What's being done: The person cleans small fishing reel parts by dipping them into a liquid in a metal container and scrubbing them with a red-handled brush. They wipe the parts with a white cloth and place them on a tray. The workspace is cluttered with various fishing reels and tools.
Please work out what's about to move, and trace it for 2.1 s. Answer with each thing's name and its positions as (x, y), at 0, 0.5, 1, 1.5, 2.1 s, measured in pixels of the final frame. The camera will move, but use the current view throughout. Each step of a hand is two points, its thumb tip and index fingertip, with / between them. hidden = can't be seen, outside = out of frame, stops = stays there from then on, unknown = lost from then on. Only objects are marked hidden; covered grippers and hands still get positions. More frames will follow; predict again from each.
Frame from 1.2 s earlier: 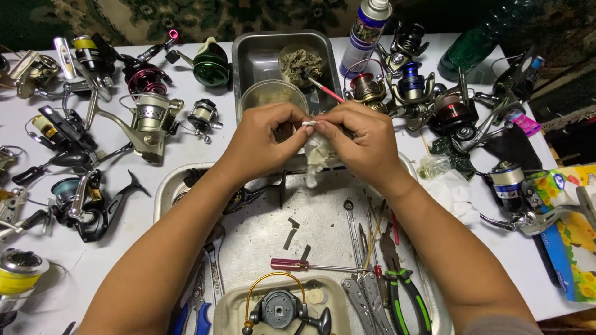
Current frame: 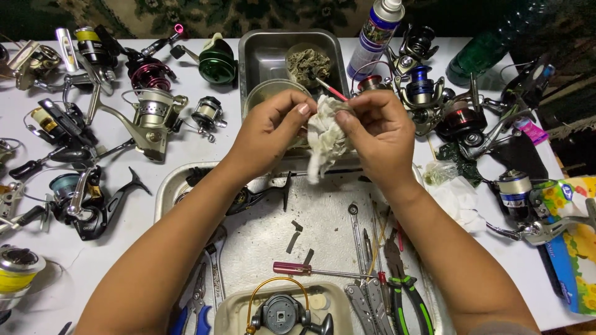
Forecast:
stained white cloth: (325, 135) (325, 138) (337, 140) (342, 138) (350, 134)
left hand: (308, 107)/(320, 112) (317, 115)/(322, 107) (312, 119)/(318, 107) (319, 124)/(322, 111) (306, 97)/(305, 102)
right hand: (340, 112)/(350, 101) (321, 130)/(331, 109) (339, 112)/(332, 111) (343, 109)/(337, 109) (366, 106)/(366, 114)

